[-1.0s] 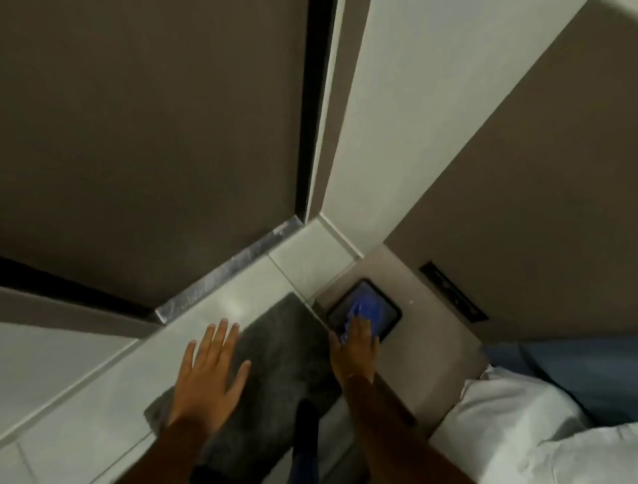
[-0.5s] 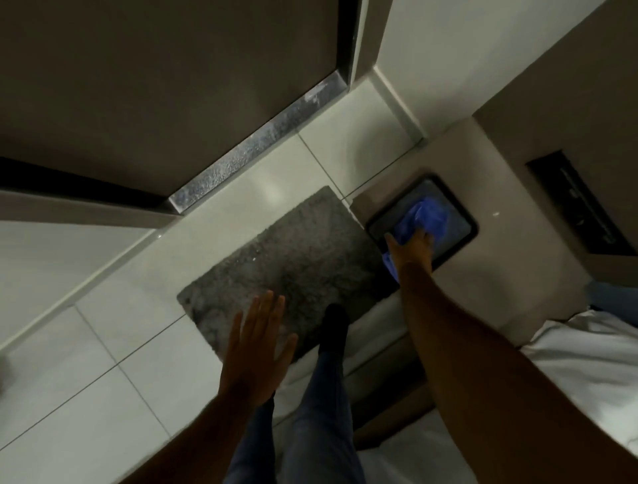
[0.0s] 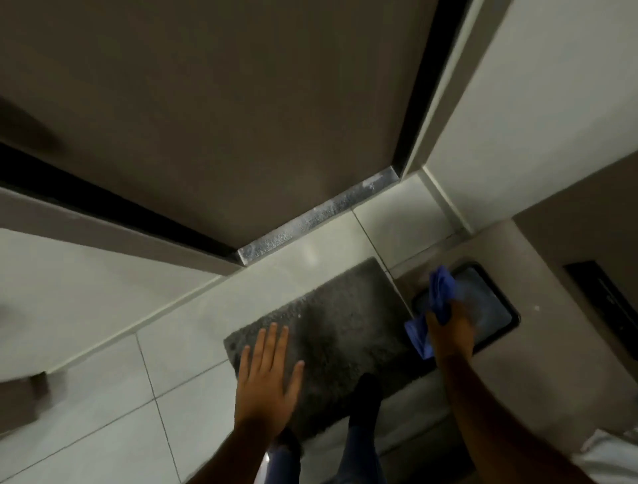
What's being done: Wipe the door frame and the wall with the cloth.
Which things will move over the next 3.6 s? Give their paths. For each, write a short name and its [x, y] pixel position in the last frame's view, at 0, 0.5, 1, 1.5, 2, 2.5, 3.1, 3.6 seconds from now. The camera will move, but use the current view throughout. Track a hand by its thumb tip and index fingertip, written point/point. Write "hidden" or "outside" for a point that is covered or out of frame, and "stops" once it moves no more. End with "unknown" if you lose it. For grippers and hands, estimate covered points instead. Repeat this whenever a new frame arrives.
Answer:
blue cloth: [436, 304] [36, 258] hidden hidden hidden hidden outside outside
left hand: [300, 362]/[280, 326] outside unknown
right hand: [434, 315]/[440, 311] [62, 289]/[11, 262] unknown

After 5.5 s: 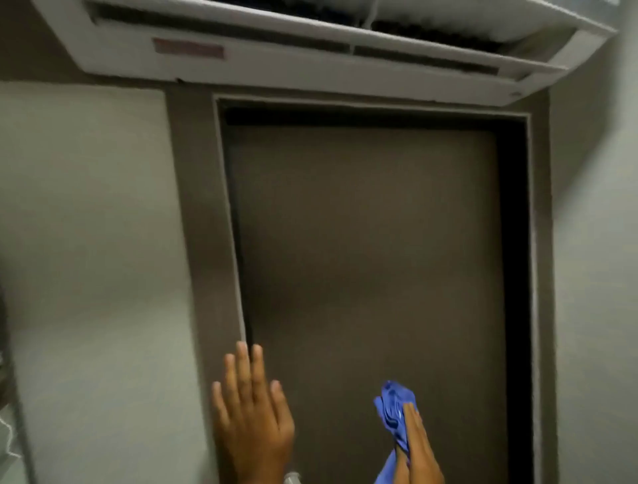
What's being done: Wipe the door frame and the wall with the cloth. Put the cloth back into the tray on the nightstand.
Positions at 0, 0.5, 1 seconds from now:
blue cloth: [396, 424] outside outside

